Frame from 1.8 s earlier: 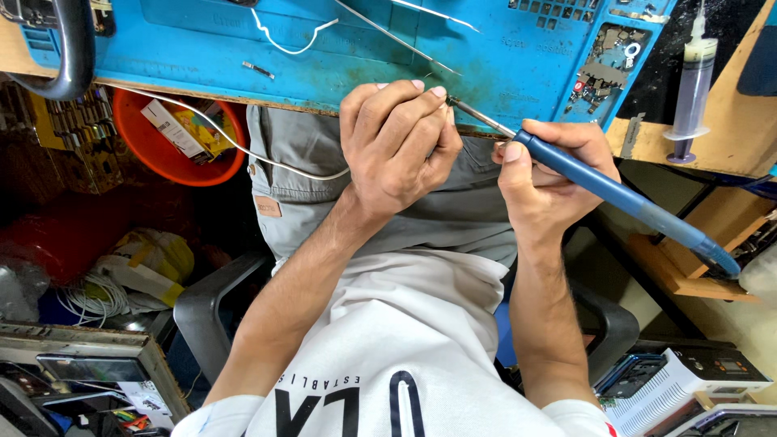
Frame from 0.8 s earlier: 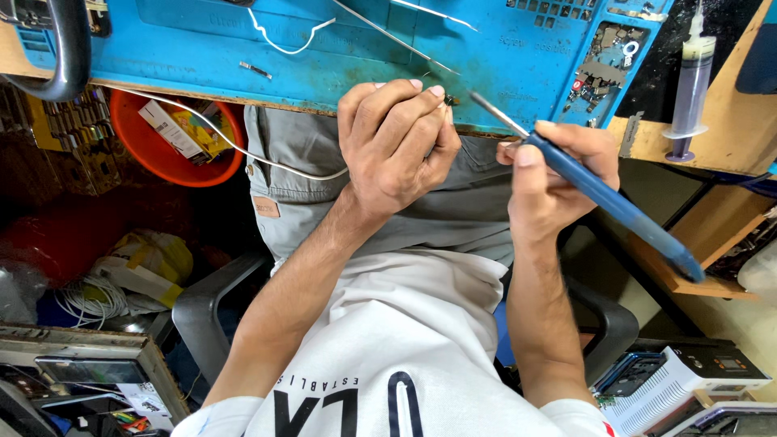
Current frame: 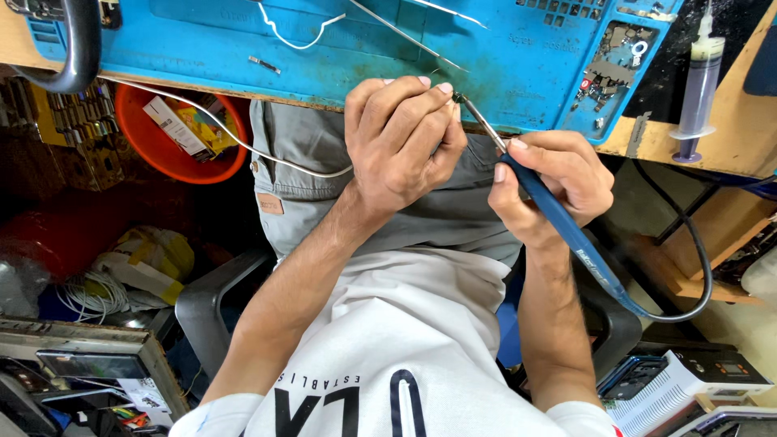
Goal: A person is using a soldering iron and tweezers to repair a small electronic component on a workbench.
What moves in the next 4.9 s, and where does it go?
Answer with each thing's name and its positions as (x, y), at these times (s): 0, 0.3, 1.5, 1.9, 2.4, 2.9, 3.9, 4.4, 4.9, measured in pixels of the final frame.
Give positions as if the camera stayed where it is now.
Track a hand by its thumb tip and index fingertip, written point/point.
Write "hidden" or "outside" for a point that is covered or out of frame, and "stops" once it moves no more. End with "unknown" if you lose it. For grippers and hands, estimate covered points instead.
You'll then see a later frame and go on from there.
blue soldering iron: (546, 204) (548, 203) (539, 207) (539, 207) (541, 205) (532, 165) (517, 145) (518, 146) (505, 138)
left hand: (448, 104)/(449, 111) (449, 102)/(450, 111) (447, 101)/(449, 113) (447, 99)/(450, 112) (448, 102)/(450, 111) (450, 112)/(451, 110) (448, 110)/(453, 102) (449, 93)/(450, 91) (451, 93)/(454, 93)
right hand: (498, 162)/(515, 151) (502, 159)/(519, 150) (495, 163)/(508, 154) (496, 162)/(509, 154) (499, 161)/(515, 153) (486, 131)/(511, 127) (472, 107)/(503, 105) (478, 106)/(507, 105) (466, 103)/(496, 96)

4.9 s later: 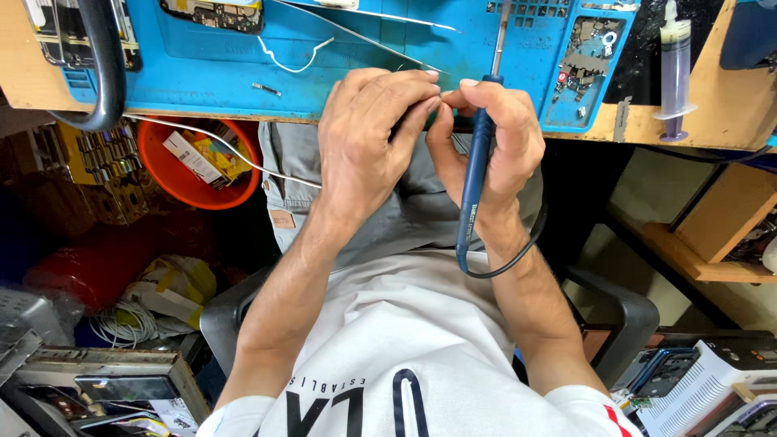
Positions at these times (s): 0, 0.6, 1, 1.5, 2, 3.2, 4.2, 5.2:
blue soldering iron: (483, 131) (503, 152) (506, 148) (497, 148) (488, 154) (481, 121) (456, 143) (540, 149)
small black and gold electronic component: (443, 93) (446, 90) (447, 90) (445, 87) (445, 81) (438, 75) stops
left hand: (430, 95)/(433, 95) (433, 86)/(434, 81) (438, 83)/(438, 81) (433, 82)/(435, 79) (435, 85)/(436, 79) (423, 80)/(426, 75) (423, 76)/(427, 67) (425, 71)/(425, 73)
right hand: (445, 103)/(469, 93) (476, 121)/(489, 119) (477, 119)/(490, 118) (474, 118)/(480, 118) (477, 121)/(468, 129) (449, 95)/(468, 88) (449, 109)/(440, 115) (534, 162)/(541, 120)

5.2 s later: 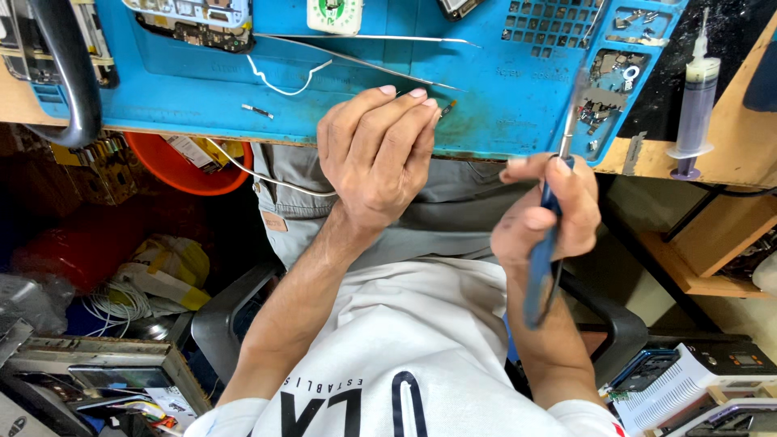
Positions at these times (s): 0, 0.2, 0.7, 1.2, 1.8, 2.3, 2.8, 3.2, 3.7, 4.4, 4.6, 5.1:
blue soldering iron: (551, 200) (562, 201) (588, 198) (590, 185) (592, 184) (591, 185) (591, 185) (581, 193) (574, 205) (616, 209) (617, 190) (622, 164)
right hand: (544, 213)/(554, 169) (554, 185)/(571, 155) (578, 175)/(600, 166) (579, 159)/(605, 154) (582, 158)/(608, 150) (582, 159)/(606, 150) (582, 158)/(607, 150) (565, 171)/(592, 165) (559, 181)/(580, 166) (543, 159)/(563, 145) (535, 149)/(554, 139) (539, 133)/(553, 127)

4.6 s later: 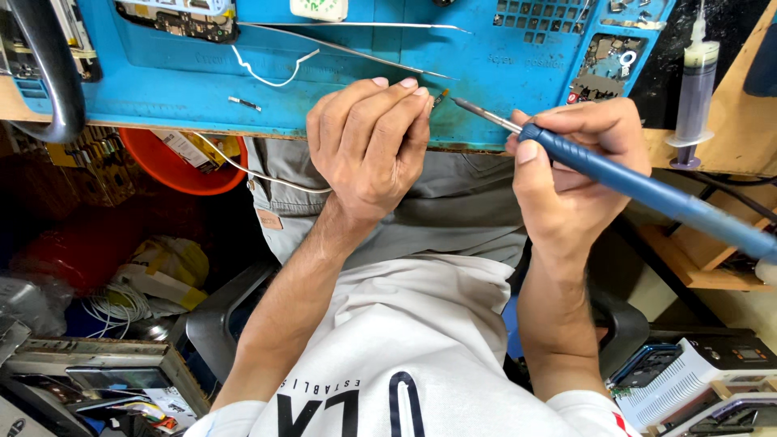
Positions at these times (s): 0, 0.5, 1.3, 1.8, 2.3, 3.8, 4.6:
blue soldering iron: (613, 175) (619, 148) (610, 144) (629, 124) (616, 100) (616, 100) (624, 114)
right hand: (528, 134)/(548, 124) (532, 118)/(547, 112) (524, 114)/(539, 107) (551, 102)/(568, 96) (533, 84)/(546, 82) (531, 85)/(544, 83) (537, 98)/(566, 87)

